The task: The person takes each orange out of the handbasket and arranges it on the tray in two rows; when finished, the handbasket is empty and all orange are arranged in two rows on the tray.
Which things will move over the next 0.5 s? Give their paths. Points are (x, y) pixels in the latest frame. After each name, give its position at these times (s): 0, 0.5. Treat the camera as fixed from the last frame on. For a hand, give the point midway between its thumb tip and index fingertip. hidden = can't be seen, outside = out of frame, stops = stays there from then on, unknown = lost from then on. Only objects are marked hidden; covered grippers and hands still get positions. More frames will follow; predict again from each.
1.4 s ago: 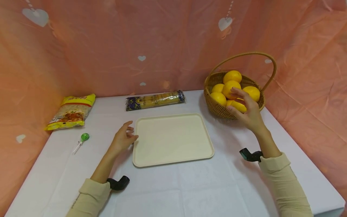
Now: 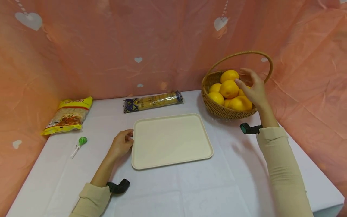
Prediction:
right hand: (236, 74) (241, 68)

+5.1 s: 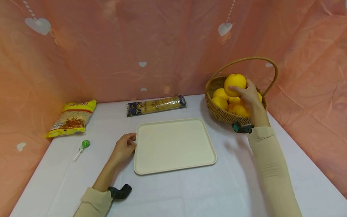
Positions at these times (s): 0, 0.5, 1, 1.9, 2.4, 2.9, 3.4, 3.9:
orange: (235, 85) (221, 96) (181, 108) (149, 123) (146, 125) stops
right hand: (231, 81) (218, 93) (177, 106) (145, 121) (142, 123) (140, 124) (140, 124) (142, 121)

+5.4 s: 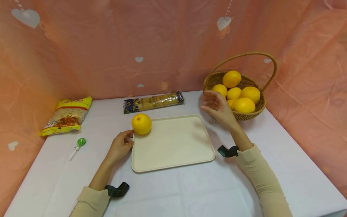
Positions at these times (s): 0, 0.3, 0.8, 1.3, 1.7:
right hand: (202, 100) (215, 93) (225, 85) (234, 79) (240, 73)

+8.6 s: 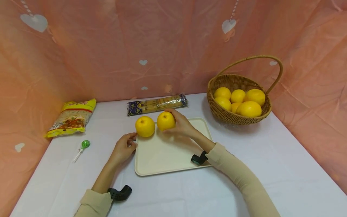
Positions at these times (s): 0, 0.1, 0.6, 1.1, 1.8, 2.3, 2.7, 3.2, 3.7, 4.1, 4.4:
right hand: (163, 121) (162, 121) (160, 122) (160, 122) (180, 108) (197, 105) (209, 101) (221, 92) (228, 85) (230, 81) (231, 77)

